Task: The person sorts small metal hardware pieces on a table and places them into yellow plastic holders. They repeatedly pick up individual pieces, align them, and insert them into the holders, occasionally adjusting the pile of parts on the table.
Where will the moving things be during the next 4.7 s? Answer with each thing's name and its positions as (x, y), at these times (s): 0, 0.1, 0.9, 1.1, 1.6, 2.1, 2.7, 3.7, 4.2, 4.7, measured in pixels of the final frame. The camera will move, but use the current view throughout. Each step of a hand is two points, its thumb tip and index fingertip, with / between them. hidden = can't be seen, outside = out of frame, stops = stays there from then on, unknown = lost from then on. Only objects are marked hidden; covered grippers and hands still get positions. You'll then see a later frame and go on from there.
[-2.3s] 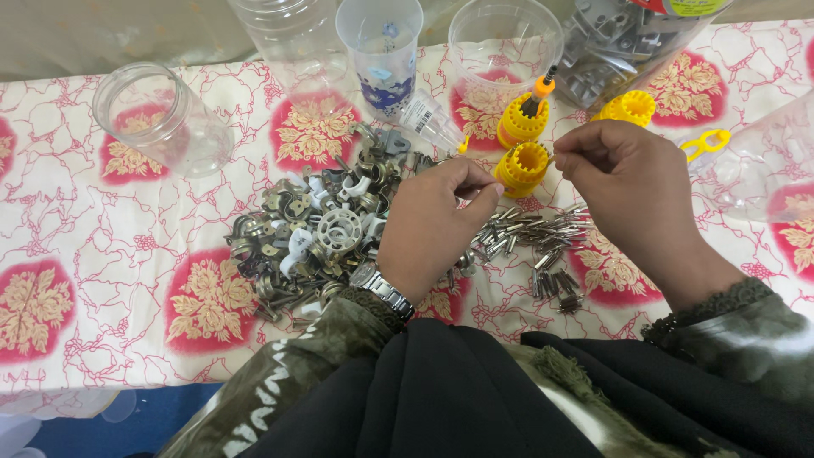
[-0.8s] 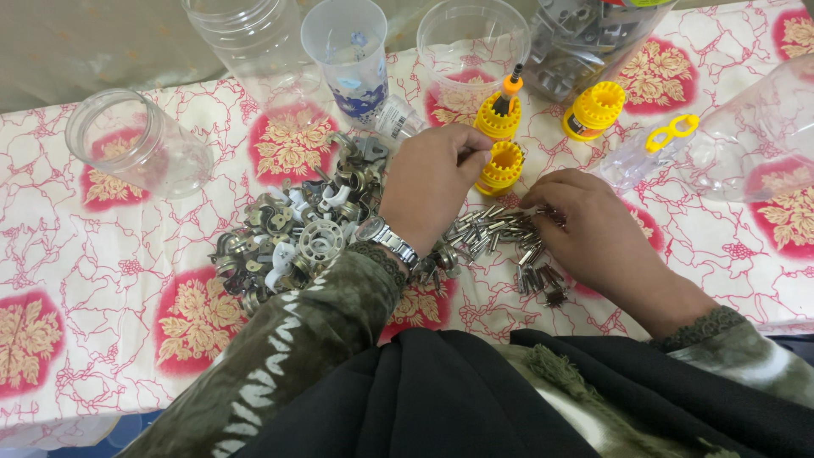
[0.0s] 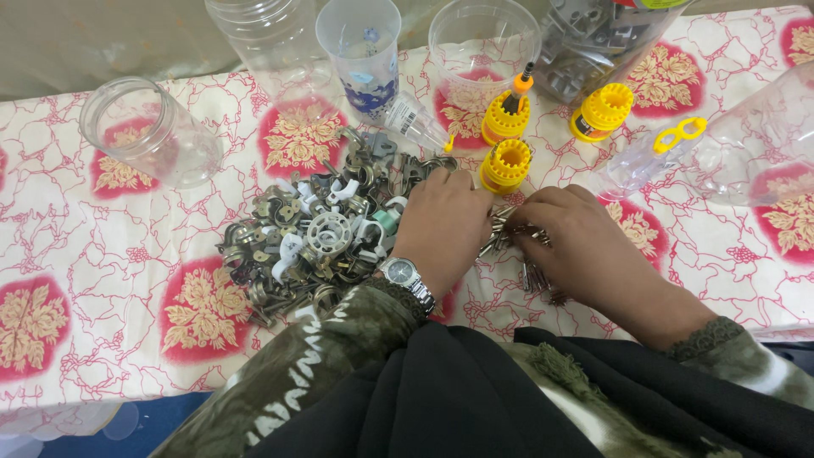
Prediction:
small metal screwdriver bit: hidden hidden hidden hidden (537, 201) (525, 188) (535, 161) (523, 171) hidden hidden
left hand: (484, 221)/(477, 213) (483, 222)/(476, 212) (483, 151)/(479, 142) (487, 148)/(482, 138) (493, 163)/(488, 152) (520, 197)/(513, 185) (485, 210)/(483, 201) (493, 217)/(482, 211) (471, 199)/(468, 193) (474, 153)/(478, 144)
right hand: (522, 243)/(517, 231) (523, 247)/(515, 237) (552, 210)/(538, 194) (550, 213)/(538, 197) (547, 214)/(537, 193) (537, 203)/(523, 180) (549, 165)/(542, 152) (533, 169)/(541, 162) (557, 203)/(556, 185) (545, 220)/(538, 213)

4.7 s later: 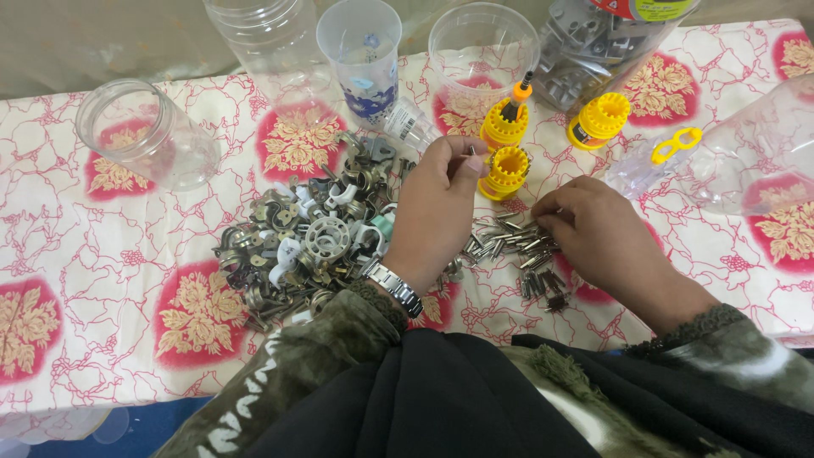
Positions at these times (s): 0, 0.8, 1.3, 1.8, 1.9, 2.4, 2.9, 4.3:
small metal screwdriver bit: (474, 150) (494, 170) hidden hidden hidden hidden hidden hidden
small metal screwdriver bit: hidden hidden hidden (547, 185) (549, 191) (533, 187) (498, 165) hidden
left hand: (475, 156)/(479, 147) (487, 174)/(482, 165) (493, 173)/(490, 164) (483, 183)/(482, 143) (487, 188)/(484, 159) (531, 204)/(525, 184) (491, 173)/(486, 164) (491, 193)/(490, 174)
right hand: (544, 223)/(537, 217) (541, 220)/(537, 212) (544, 216)/(538, 204) (555, 189)/(548, 178) (561, 184)/(552, 174) (559, 182)/(547, 178) (546, 205)/(541, 199) (527, 213)/(526, 205)

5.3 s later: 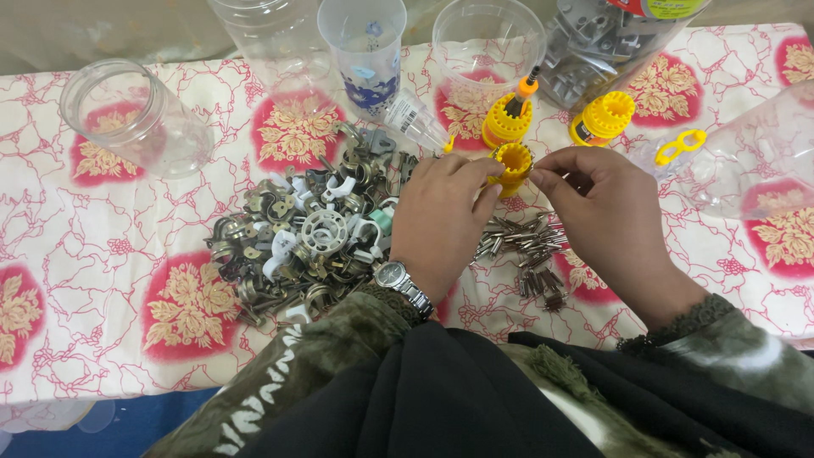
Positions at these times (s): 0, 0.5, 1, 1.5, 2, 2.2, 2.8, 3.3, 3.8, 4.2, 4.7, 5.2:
pile of metal screwdriver bits: (527, 246) (527, 246) (525, 247) (525, 240) (538, 227) (537, 229) (535, 222) (530, 250) stops
small metal screwdriver bit: hidden hidden hidden hidden hidden hidden hidden hidden (519, 205) (518, 190) (527, 176) hidden
left hand: (495, 190)/(495, 168) (497, 218)/(486, 207) (493, 263)/(484, 229) (463, 250)/(465, 204) (448, 280)/(434, 194) (446, 274)/(436, 203) (439, 264)/(434, 206) (485, 248)/(493, 216) (513, 219)/(510, 213) (502, 206)/(501, 188) (494, 213)/(496, 199) (484, 214)/(486, 211)
right hand: (537, 176)/(544, 171) (530, 185)/(548, 180) (523, 290)/(534, 228) (486, 285)/(478, 242) (460, 273)/(450, 231) (457, 267)/(446, 230) (477, 271)/(479, 251) (534, 233)/(534, 206) (533, 219)/(535, 204) (531, 198)/(535, 197) (535, 183)/(541, 179) (529, 195)/(555, 191)

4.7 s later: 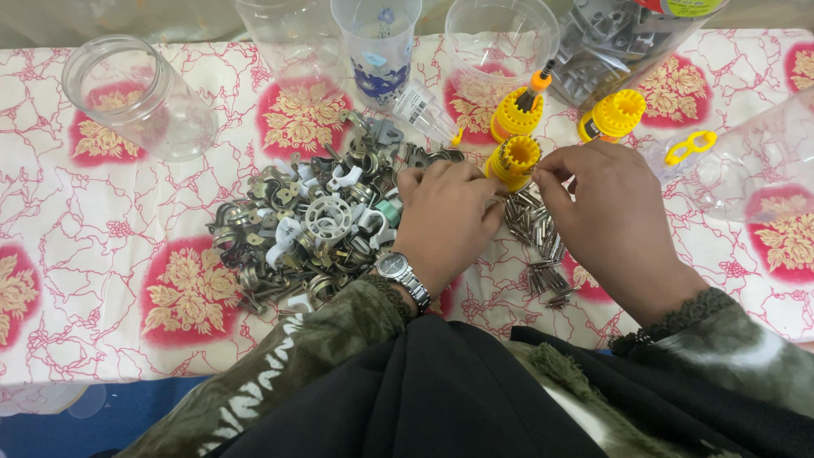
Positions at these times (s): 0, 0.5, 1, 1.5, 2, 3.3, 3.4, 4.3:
small metal screwdriver bit: hidden hidden hidden (514, 188) (526, 173) hidden hidden hidden
small metal screwdriver bit: hidden hidden hidden hidden hidden hidden (518, 202) (536, 191)
left hand: (499, 207)/(501, 193) (489, 207)/(490, 204) (475, 201)/(480, 193) (506, 189)/(499, 184) (497, 194)/(491, 182) (492, 220)/(491, 212) (497, 225)/(491, 210) (505, 173)/(498, 169)
right hand: (541, 178)/(547, 174) (533, 190)/(559, 187) (515, 232)/(516, 215) (522, 190)/(517, 185) (537, 177)/(544, 168) (519, 226)/(518, 211) (527, 218)/(529, 202) (548, 195)/(543, 193)

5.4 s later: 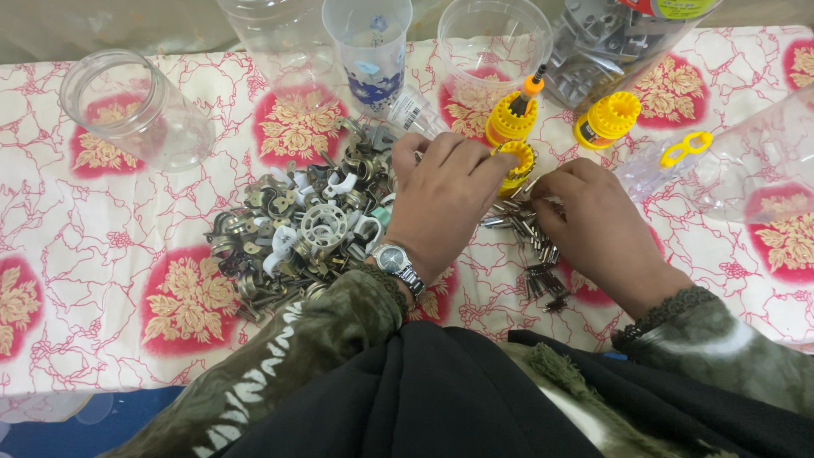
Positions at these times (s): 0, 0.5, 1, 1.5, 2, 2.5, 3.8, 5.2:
small metal screwdriver bit: hidden (557, 158) (537, 152) (532, 140) (531, 147) hidden hidden hidden
small metal screwdriver bit: hidden hidden hidden hidden hidden hidden (557, 146) (527, 162)
left hand: (496, 186)/(511, 163) (501, 174)/(503, 156) (519, 183)/(510, 136) (521, 148)/(514, 139) (518, 185)/(501, 136) (511, 188)/(500, 143) (521, 190)/(499, 141) (518, 187)/(499, 149)
right hand: (538, 209)/(538, 195) (565, 154)/(550, 140) (552, 146)/(550, 141) (540, 159)/(526, 127) (543, 158)/(544, 147) (537, 173)/(529, 146) (567, 150)/(546, 134) (540, 160)/(524, 137)

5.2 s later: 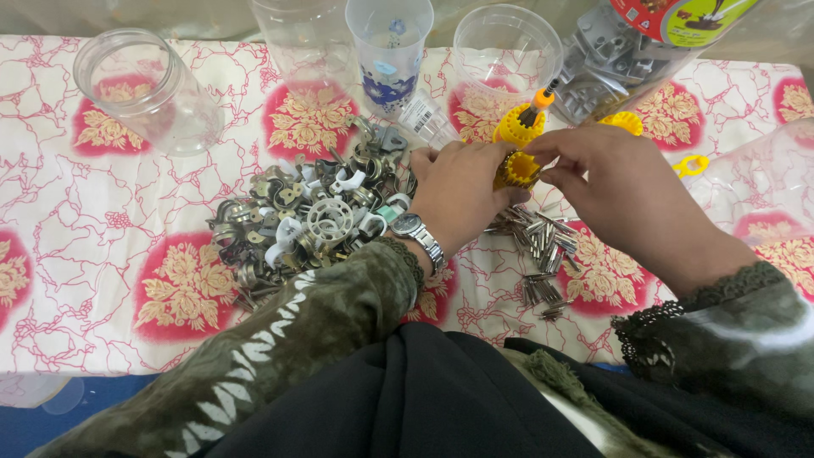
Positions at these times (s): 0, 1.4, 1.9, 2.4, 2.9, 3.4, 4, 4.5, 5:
small metal screwdriver bit: (537, 173) (532, 169) (524, 171) (516, 173) hidden hidden hidden hidden hidden
small metal screwdriver bit: hidden hidden hidden hidden hidden hidden (526, 199) (505, 147) (512, 151)
left hand: (524, 198)/(508, 159) (517, 199)/(505, 136) (524, 194)/(499, 148) (517, 193)/(510, 146) (462, 190)/(473, 152) (494, 222)/(485, 218) (522, 209)/(535, 184) (497, 144)/(495, 134) (506, 150)/(505, 143)
right hand: (549, 172)/(536, 148) (549, 165)/(541, 145) (526, 163)/(514, 140) (529, 172)/(509, 140) (555, 212)/(552, 198) (550, 207)/(552, 200) (542, 202)/(548, 201) (558, 225)/(557, 203) (547, 235)/(536, 217)

